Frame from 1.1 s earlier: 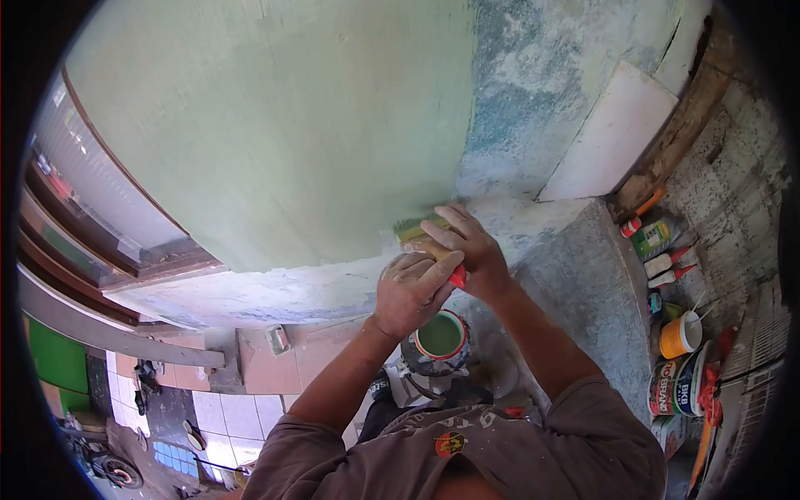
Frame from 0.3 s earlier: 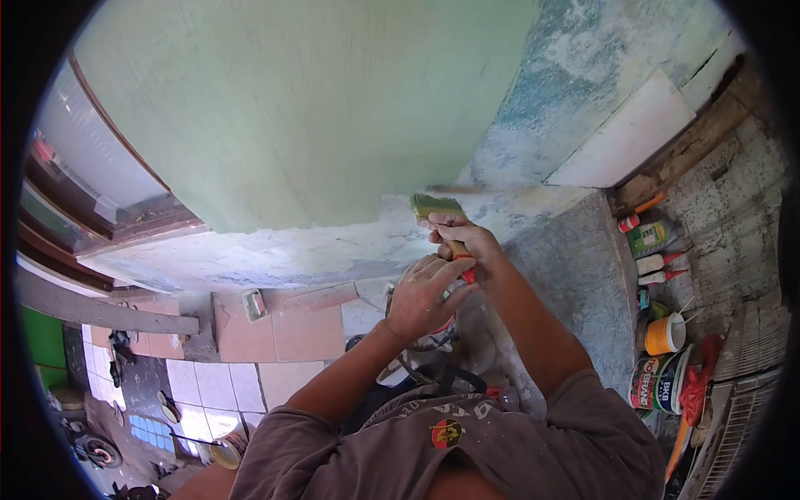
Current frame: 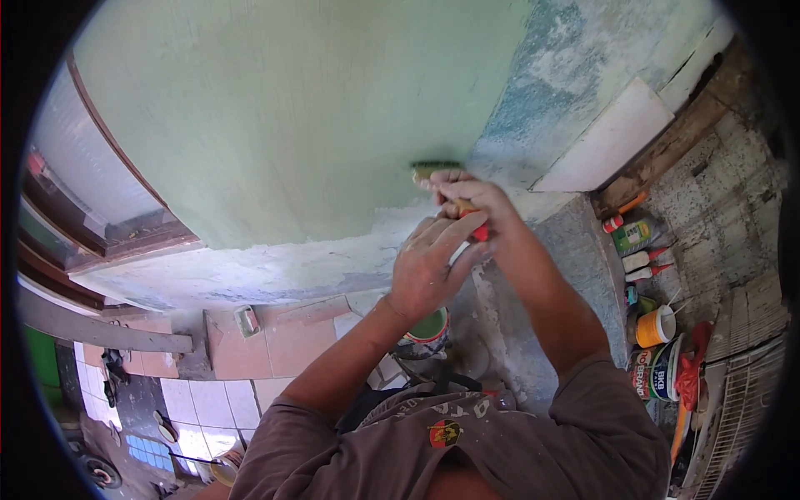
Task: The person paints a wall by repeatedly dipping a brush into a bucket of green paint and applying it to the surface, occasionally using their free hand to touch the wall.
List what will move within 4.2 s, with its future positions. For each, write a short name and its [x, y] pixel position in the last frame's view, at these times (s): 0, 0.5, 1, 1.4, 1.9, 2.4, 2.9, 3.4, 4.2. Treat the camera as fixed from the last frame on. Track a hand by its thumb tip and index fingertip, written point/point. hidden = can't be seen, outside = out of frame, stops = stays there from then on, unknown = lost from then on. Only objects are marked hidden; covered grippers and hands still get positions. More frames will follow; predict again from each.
paintbrush with red-tipped wooden handle: [452, 195] [508, 93] [441, 236] [527, 49] [426, 209] [470, 64] [458, 124] [420, 261] hidden
left hand: [482, 248]/[482, 215] [513, 212]/[523, 179] [468, 285]/[469, 261] [569, 206]/[579, 141] [437, 290]/[440, 271] [550, 119]/[549, 85] [456, 220]/[463, 205] [427, 299]/[429, 292] unknown
right hand: [441, 183]/[437, 179] [500, 92]/[480, 69] [435, 229]/[425, 222] [524, 41]/[483, 18] [423, 220]/[414, 212] [464, 71]/[447, 71] [449, 139]/[434, 127] [415, 266]/[406, 259] outside

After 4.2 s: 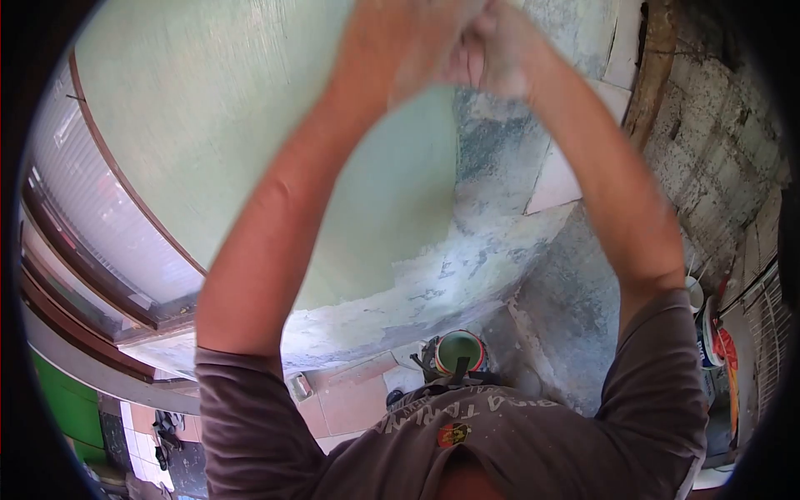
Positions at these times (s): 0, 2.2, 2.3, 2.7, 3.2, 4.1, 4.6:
paintbrush with red-tipped wooden handle: hidden hidden outside [419, 163] [419, 245] [418, 308] [408, 287]

